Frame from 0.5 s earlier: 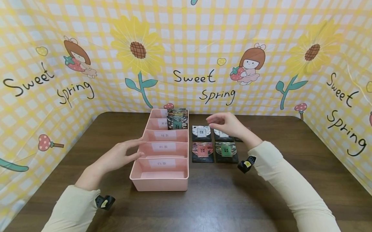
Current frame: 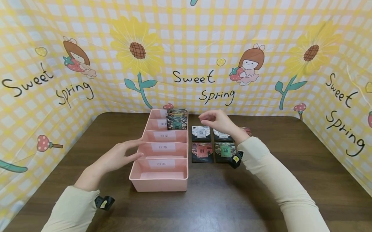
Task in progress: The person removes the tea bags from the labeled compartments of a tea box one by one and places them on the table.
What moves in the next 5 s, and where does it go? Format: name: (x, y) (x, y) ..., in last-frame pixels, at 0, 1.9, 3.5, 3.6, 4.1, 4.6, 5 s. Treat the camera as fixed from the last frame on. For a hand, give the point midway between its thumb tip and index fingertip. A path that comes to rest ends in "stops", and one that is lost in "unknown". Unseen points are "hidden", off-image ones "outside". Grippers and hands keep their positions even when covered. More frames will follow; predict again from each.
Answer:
dark tea bag with teal label: (177, 123) (177, 123) (175, 119) (176, 118) (180, 114) (185, 114) (188, 116)
right hand: (194, 120) (179, 119) (179, 111) (180, 110) (185, 108) (190, 107) (193, 108)

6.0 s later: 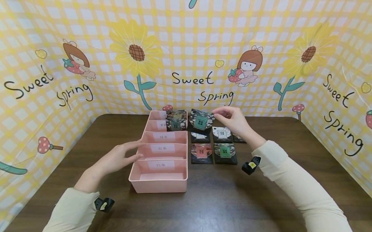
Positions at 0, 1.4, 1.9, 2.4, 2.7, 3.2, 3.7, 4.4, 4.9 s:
dark tea bag with teal label: (201, 121) (226, 133) (237, 137) (246, 139) (250, 141) (250, 148) (248, 151) stops
right hand: (206, 114) (233, 125) (243, 129) (252, 132) (255, 133) (253, 137) (247, 141) (246, 143) (241, 135)

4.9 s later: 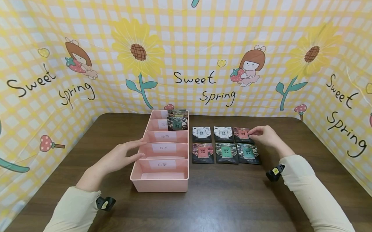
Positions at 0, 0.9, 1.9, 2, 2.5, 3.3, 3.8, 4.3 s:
right hand: (242, 135) (209, 121) (184, 117) (182, 117) (180, 117) (178, 118) (180, 114) (180, 111)

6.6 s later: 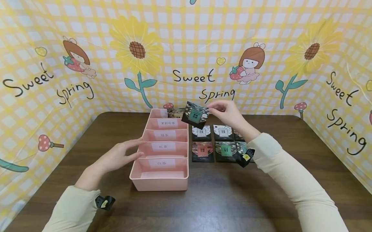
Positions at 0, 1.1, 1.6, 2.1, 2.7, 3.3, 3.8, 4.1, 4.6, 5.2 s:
dark tea bag with teal label: (195, 115) (204, 128) (205, 137) (205, 151) (205, 166) (204, 171) (203, 174) stops
right hand: (201, 109) (210, 122) (212, 130) (211, 143) (209, 156) (207, 159) (205, 161) (205, 162) (206, 161) (205, 146)

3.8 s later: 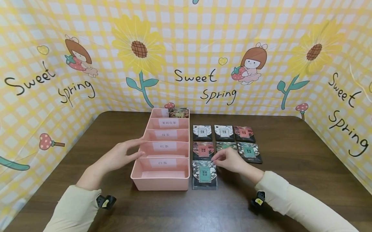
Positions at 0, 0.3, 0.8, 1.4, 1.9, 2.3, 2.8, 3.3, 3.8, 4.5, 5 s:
right hand: (207, 161) (206, 162) (207, 161) (206, 146) (198, 128) (192, 120) (189, 111) (184, 109) (183, 109) stops

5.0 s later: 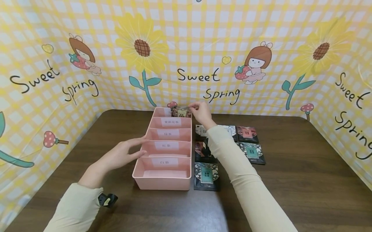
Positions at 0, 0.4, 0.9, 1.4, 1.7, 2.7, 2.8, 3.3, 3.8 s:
dark tea bag with yellow label: (182, 113) (181, 108) (182, 106) (185, 105) (187, 106) (198, 113) (200, 114) (208, 122) (213, 127)
right hand: (183, 107) (184, 102) (186, 98) (188, 97) (191, 98) (203, 105) (205, 106) (213, 113) (219, 118)

